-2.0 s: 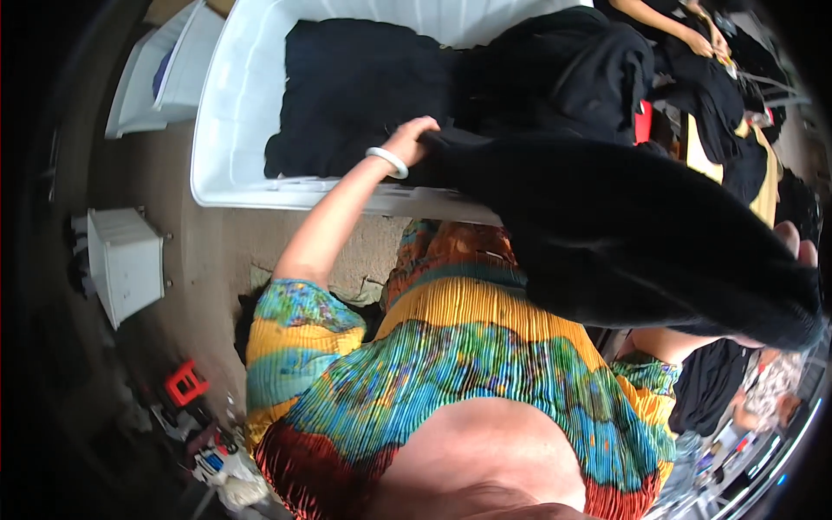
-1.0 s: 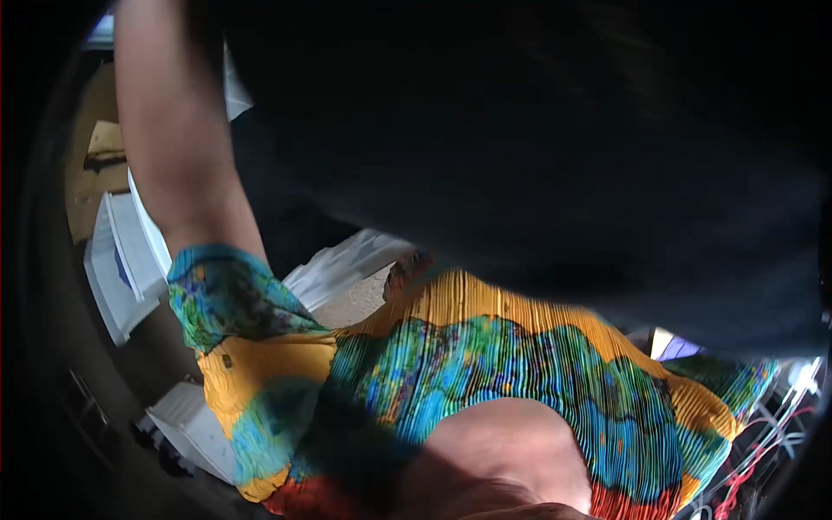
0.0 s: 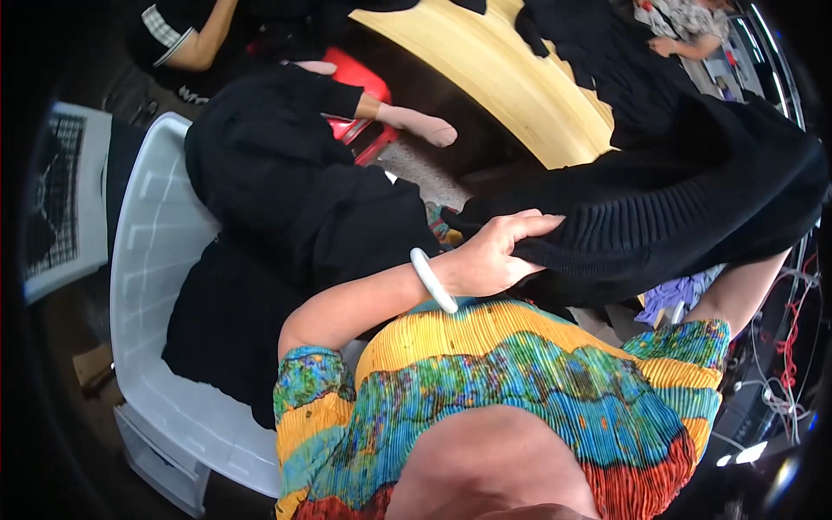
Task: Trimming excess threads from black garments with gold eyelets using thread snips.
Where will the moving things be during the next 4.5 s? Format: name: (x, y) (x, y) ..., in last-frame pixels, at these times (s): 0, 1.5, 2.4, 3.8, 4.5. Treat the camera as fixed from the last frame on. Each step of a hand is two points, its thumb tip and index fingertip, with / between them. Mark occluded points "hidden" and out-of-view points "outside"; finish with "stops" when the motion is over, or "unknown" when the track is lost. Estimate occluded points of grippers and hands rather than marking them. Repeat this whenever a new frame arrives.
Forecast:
black knit garment with large buttons: (650, 214) (645, 123) (702, 118) (684, 136) (695, 120)
metal thread snips: hidden (698, 145) (723, 117) (683, 119) (687, 116)
left hand: (547, 268)/(576, 228) (614, 105)/(609, 102) (708, 86)/(710, 92) (666, 93)/(672, 94) (672, 86)/(674, 84)
right hand: (747, 97)/(748, 89) (686, 139)/(681, 135) (705, 101)/(712, 91) (680, 113)/(686, 104) (688, 120)/(686, 116)

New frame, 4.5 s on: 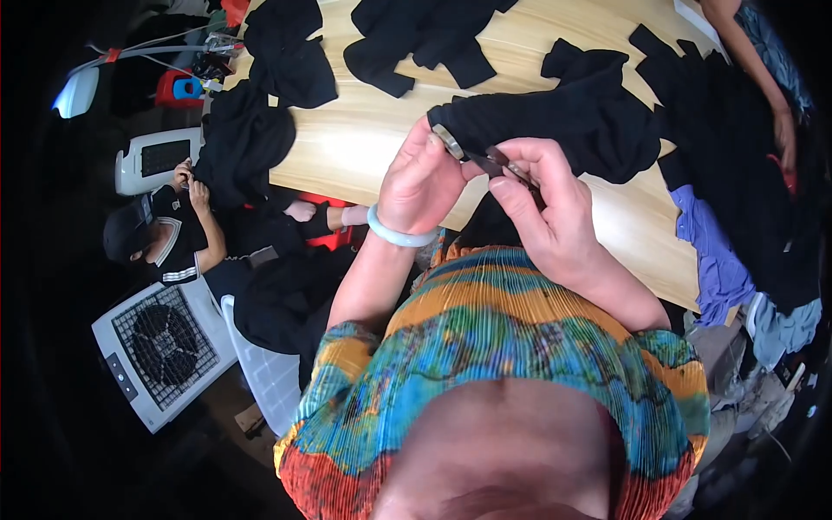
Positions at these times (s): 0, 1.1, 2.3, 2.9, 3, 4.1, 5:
black knit garment with large buttons: (559, 123) (574, 116) (546, 138) (551, 161) (553, 162) (598, 114) (583, 120)
metal thread snips: (501, 164) (506, 143) (585, 78) (594, 96) (593, 101) (547, 166) (558, 163)
left hand: (430, 138)/(452, 104) (442, 128)/(473, 107) (504, 124)/(518, 116) (488, 145)/(518, 132) (487, 140)/(518, 131) (510, 139)/(519, 136) (499, 141)/(522, 115)
right hand: (494, 183)/(507, 156) (496, 162)/(512, 139) (568, 101)/(571, 107) (563, 106)/(559, 88) (561, 111)/(558, 93) (548, 160)/(544, 137) (550, 180)/(564, 152)

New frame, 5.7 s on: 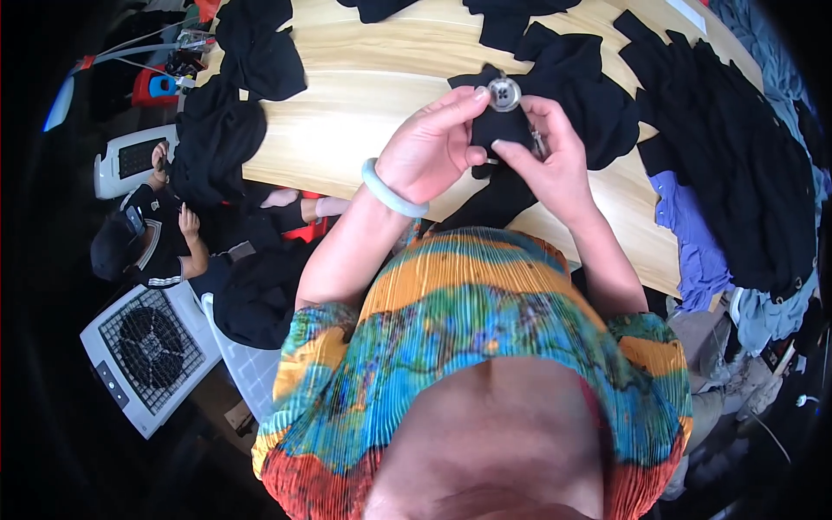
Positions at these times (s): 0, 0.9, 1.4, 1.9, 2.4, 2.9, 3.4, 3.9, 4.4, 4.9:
black knit garment with large buttons: (559, 97) (507, 142) (502, 115) (540, 120) (539, 97) (361, 141) (285, 183) (235, 175) (253, 147) (255, 147)
metal thread snips: (537, 140) (566, 74) (577, 139) (640, 101) (644, 61) outside (200, 67) (153, 111) (174, 107) (176, 114)
left hand: (465, 90)/(496, 89) (440, 126)/(453, 110) (472, 114)/(493, 106) (500, 87)/(538, 90) (479, 49)/(529, 50) (246, 72)/(253, 50) (157, 137)/(156, 138) (158, 140)/(159, 139) (179, 126)/(181, 127) (183, 130)/(186, 130)
right hand: (502, 143)/(516, 103) (527, 85)/(544, 62) (522, 135)/(536, 97) (591, 104)/(585, 79) (572, 55)/(582, 36) (388, 26)/outside (195, 105)/(180, 79) (156, 119)/(147, 116) (173, 114)/(174, 109) (174, 122)/(179, 117)

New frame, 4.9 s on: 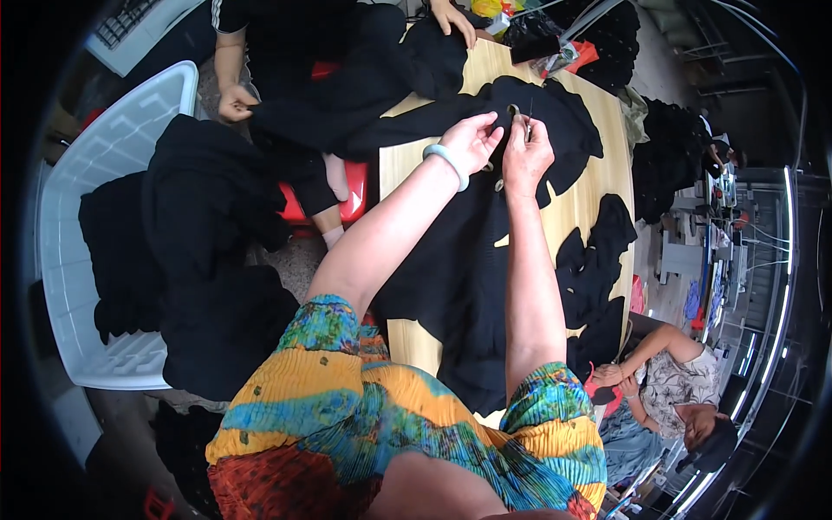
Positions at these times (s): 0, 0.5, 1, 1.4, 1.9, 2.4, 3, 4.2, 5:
black knit garment with large buttons: (462, 260) (452, 270) (457, 259) (453, 272) (459, 268) (451, 256) (462, 289) (465, 274) (468, 280)
metal thread snips: (529, 126) (508, 154) (536, 144) (517, 170) (552, 179) (522, 164) (496, 178) (559, 157) (564, 172)
left hand: (493, 112)/(490, 115) (484, 108)/(482, 111) (483, 159)/(489, 153) (490, 155)/(490, 150) (507, 161)/(511, 157) (462, 145)/(464, 146) (452, 231)/(456, 226) (477, 133)/(490, 128) (507, 160)/(507, 150)
right hand: (520, 118)/(521, 123) (495, 146)/(500, 143) (514, 141)/(518, 144) (504, 166)/(516, 155) (534, 168)/(531, 162) (506, 157)/(501, 154) (479, 187)/(473, 172) (534, 156)/(529, 138) (537, 175)/(528, 170)

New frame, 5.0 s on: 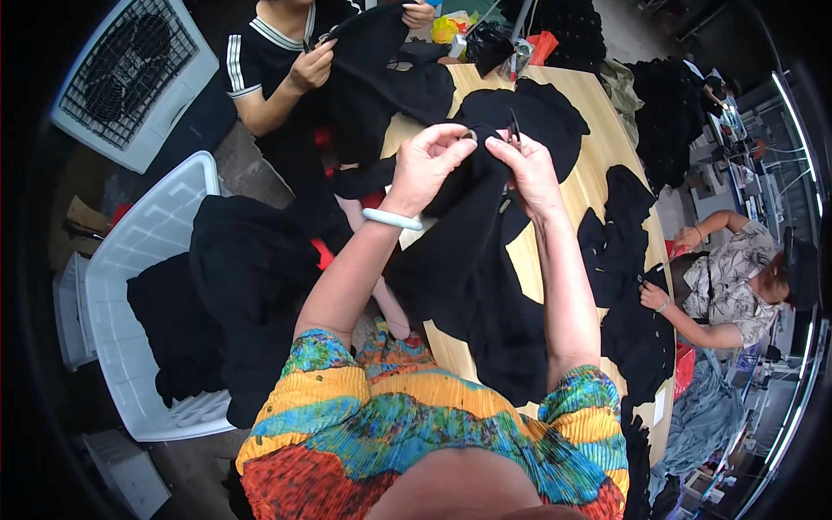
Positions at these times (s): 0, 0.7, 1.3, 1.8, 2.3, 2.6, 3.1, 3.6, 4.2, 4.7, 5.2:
black knit garment with large buttons: (471, 253) (471, 259) (604, 290) (671, 317) (709, 369) (715, 383) (721, 387) (738, 374) (723, 395) (735, 409) (710, 391)
metal thread snips: (515, 130) (530, 139) (654, 183) (705, 245) (689, 297) (698, 323) hidden hidden (685, 316) (707, 314) (699, 315)
left hand: (465, 140)/(465, 133) (480, 158)/(484, 139) (611, 198)/(619, 167) (669, 254)/(678, 236) (710, 212)/(720, 214) (693, 227)/(700, 228) (672, 296)/(672, 299) (724, 227)/(720, 239) (714, 213)/(718, 226) (721, 226)/(725, 245) (712, 210)/(718, 224)
right hand: (492, 141)/(486, 141) (513, 148)/(506, 152) (644, 189)/(628, 174) (697, 243)/(687, 230) (671, 307)/(673, 314) (682, 323)/(684, 319) (744, 313)/(738, 316) (723, 329)/(719, 327) (688, 314)/(690, 310) (703, 307)/(701, 297) (696, 308)/(695, 294)

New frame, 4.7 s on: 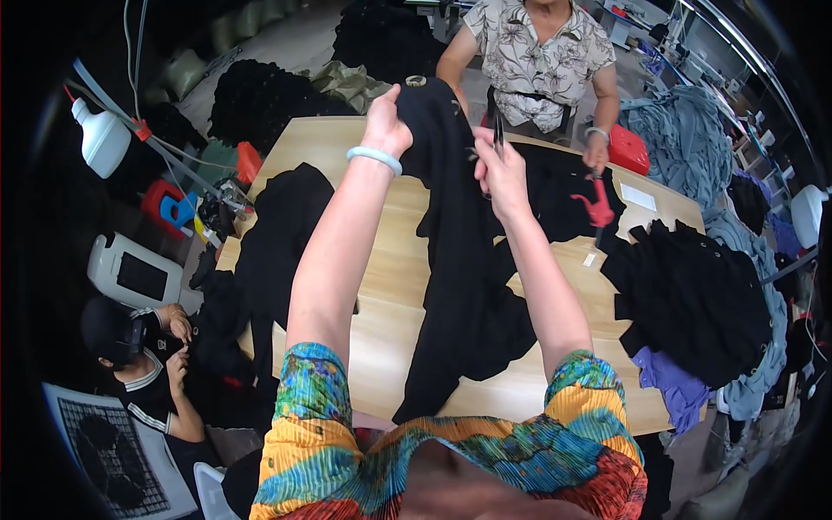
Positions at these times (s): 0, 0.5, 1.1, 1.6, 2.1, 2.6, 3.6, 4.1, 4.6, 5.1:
black knit garment with large buttons: (462, 260) (463, 260) (464, 301) (428, 343) (428, 343) hidden hidden hidden hidden hidden
black knit garment: (299, 517) (299, 517) (299, 517) (299, 517) (299, 517) (299, 517) outside outside outside (385, 439)
metal thread snips: (498, 134) (488, 149) (521, 348) (501, 370) (483, 368) (475, 354) (395, 417) (366, 451) (317, 505) (639, 363)
left hand: (400, 83)/(429, 80) (390, 85)/(412, 79) (420, 199)/(415, 203) (415, 422)/(405, 414) (441, 451)/(434, 450) (360, 519)/(358, 518) outside unknown
right hand: (481, 140)/(474, 135) (469, 156)/(464, 145) (511, 347)/(505, 349) (490, 373)/(489, 376) (489, 370)/(482, 362) (478, 359)/(479, 350) (390, 425)/(391, 418) outside outside/(301, 513) (597, 388)/(596, 362)

